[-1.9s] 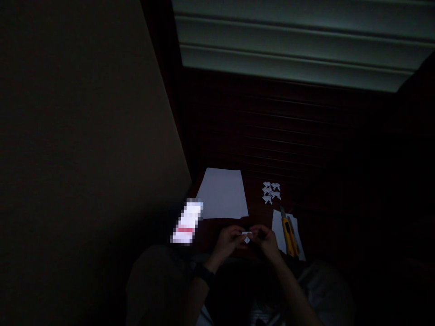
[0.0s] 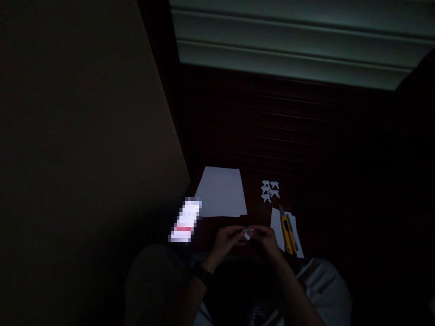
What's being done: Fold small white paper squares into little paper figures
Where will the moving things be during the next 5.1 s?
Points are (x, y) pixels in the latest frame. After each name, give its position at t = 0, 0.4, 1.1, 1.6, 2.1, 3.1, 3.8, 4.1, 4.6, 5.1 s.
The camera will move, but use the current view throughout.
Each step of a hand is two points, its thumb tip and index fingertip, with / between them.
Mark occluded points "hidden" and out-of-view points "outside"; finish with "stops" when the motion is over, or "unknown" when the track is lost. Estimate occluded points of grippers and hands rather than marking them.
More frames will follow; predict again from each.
left hand: (243, 234)/(246, 228) (244, 235)/(245, 232) (244, 242)/(246, 235) (244, 239)/(244, 231) stops
right hand: (251, 233)/(249, 228) (250, 237)/(249, 232) (251, 240)/(249, 235) (249, 236)/(248, 232) (249, 238)/(248, 232) (248, 239)/(247, 235) (246, 237)/(247, 236) (248, 235)/(248, 236) stops

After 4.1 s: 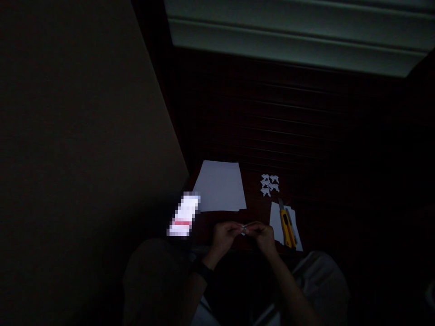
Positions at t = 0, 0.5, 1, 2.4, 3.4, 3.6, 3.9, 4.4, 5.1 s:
left hand: (242, 230)/(243, 229) (243, 231)/(243, 230) (244, 230)/(243, 230) (244, 230)/(244, 227) (242, 224)/(244, 222) stops
right hand: (247, 229)/(247, 230) (247, 231)/(248, 231) (248, 230)/(250, 232) (248, 230)/(248, 224) (249, 231)/(250, 216) (251, 225)/(251, 216) (248, 226)/(249, 223) (249, 226)/(249, 222) (250, 224)/(248, 225)

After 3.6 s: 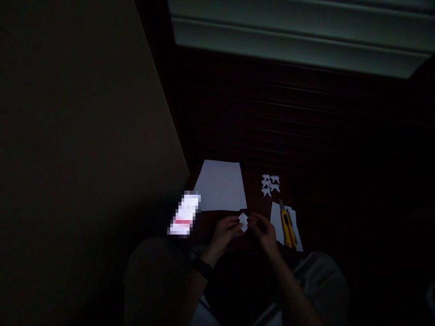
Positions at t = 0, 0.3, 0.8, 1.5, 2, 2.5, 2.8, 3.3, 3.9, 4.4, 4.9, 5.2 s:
small folded white paper: (243, 222) (245, 224) (245, 224) (245, 224) (244, 225) (246, 225) (248, 225) (248, 227) (246, 226) (244, 226) (245, 228) (244, 231)
left hand: (242, 224)/(242, 219) (244, 226)/(243, 218) (243, 225)/(243, 220) (242, 225)/(242, 221) (244, 230)/(242, 221) (245, 230)/(243, 225) (243, 227)/(242, 225) (246, 229)/(246, 230) (243, 222)/(243, 229) (241, 221)/(242, 224) (244, 226)/(245, 228) (245, 228)/(245, 228)
right hand: (252, 225)/(252, 216) (249, 226)/(249, 223) (250, 226)/(250, 221) (251, 224)/(248, 225) (251, 223)/(250, 218) (250, 226)/(248, 224) (249, 229)/(251, 227) (248, 233)/(249, 223) (246, 235)/(246, 219) (249, 226)/(248, 226) stops

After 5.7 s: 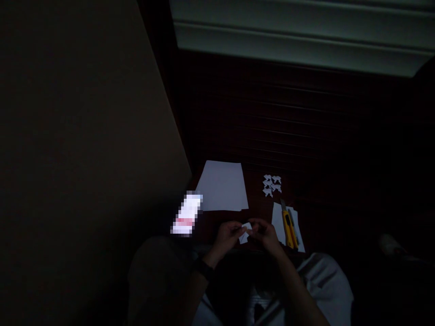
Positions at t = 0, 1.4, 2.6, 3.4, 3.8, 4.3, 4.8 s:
right hand: (250, 231)/(250, 222) (252, 228)/(250, 225) (252, 234)/(248, 232) stops

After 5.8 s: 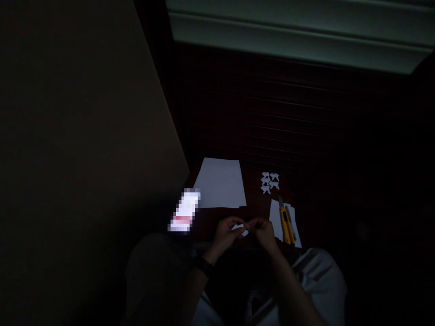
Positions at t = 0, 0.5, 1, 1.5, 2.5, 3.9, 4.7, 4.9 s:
left hand: (245, 228)/(243, 223) (246, 229)/(243, 223) (245, 230)/(245, 232) (243, 223)/(244, 224) (244, 231)/(243, 230) stops
right hand: (247, 224)/(248, 226) (248, 225)/(252, 219) (248, 224)/(249, 219) (248, 226)/(247, 225) (247, 231)/(247, 228) stops

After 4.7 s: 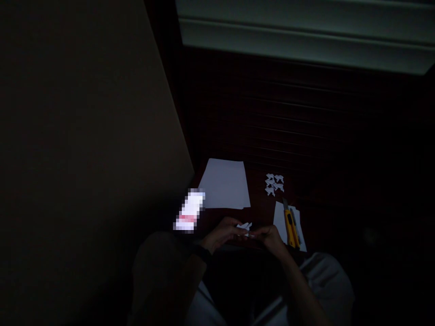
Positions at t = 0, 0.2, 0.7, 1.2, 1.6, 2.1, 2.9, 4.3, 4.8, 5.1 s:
left hand: (247, 233)/(248, 230) (247, 232)/(248, 230) (248, 231)/(249, 229) (249, 233)/(250, 231) (246, 228)/(250, 229) (247, 227)/(250, 227) (247, 225)/(248, 225) (249, 222)/(249, 224) (249, 228)/(249, 226) (247, 227)/(247, 222)
right hand: (252, 234)/(250, 235) (252, 235)/(250, 235) (250, 231)/(253, 227) (251, 233)/(256, 230) (251, 231)/(257, 223) (251, 230)/(254, 219) (253, 224)/(255, 229) (253, 226)/(249, 232) (256, 225)/(253, 219) (256, 226)/(253, 220)

